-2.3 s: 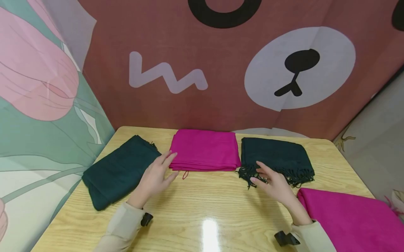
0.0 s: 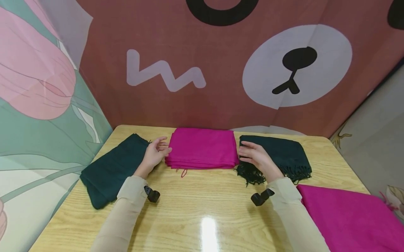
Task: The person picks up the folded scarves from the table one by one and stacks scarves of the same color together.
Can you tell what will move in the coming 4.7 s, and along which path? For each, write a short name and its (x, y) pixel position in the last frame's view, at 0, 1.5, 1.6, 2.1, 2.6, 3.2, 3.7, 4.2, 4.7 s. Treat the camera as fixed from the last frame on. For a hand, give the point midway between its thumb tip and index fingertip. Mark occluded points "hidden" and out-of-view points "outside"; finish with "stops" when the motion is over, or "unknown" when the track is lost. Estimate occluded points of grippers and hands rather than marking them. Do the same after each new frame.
left hand: (171, 143) (171, 141) (171, 141) (172, 141) (176, 141) (178, 139) (181, 140) (181, 141) (180, 143)
right hand: (243, 145) (235, 139) (235, 139) (235, 139) (232, 139) (230, 139) (229, 140) stops

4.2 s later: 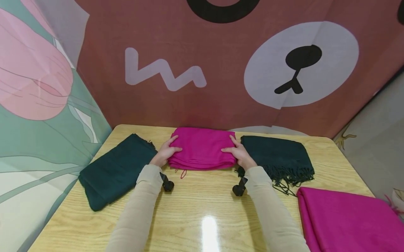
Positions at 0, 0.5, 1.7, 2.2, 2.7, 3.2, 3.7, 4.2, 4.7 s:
folded magenta scarf: (203, 148) (203, 148) (203, 150) (203, 151) (203, 152) (202, 153) (203, 153) (204, 156) (204, 158)

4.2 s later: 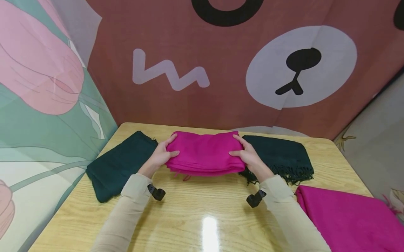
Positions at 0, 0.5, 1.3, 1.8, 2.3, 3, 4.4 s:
folded magenta scarf: (206, 153) (206, 155) (205, 158) (205, 160) (205, 163) (205, 168) (207, 181)
left hand: (179, 142) (179, 145) (177, 147) (176, 149) (175, 152) (175, 157) (175, 169)
right hand: (233, 144) (234, 145) (234, 146) (234, 149) (236, 153) (237, 158) (239, 173)

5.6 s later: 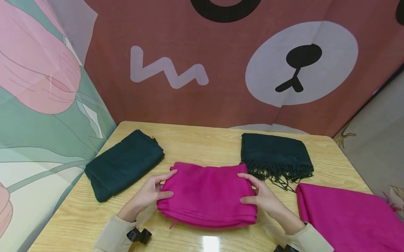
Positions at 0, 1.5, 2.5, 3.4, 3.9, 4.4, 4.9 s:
folded magenta scarf: (208, 195) (208, 199) (209, 202) stops
left hand: (178, 182) (178, 182) (178, 187) (178, 183) (176, 182) (189, 183) (200, 180)
right hand: (240, 187) (244, 187) (245, 192) (250, 195) (261, 196) (268, 197) (279, 192)

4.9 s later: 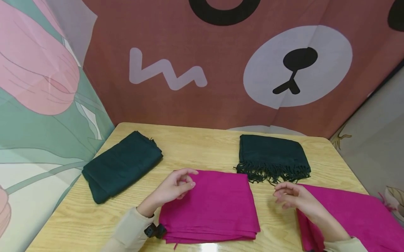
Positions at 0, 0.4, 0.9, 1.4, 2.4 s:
left hand: (199, 181) (205, 176) (216, 175) (225, 180) (237, 181)
right hand: (277, 192) (289, 190) (302, 190) (315, 192) (345, 198)

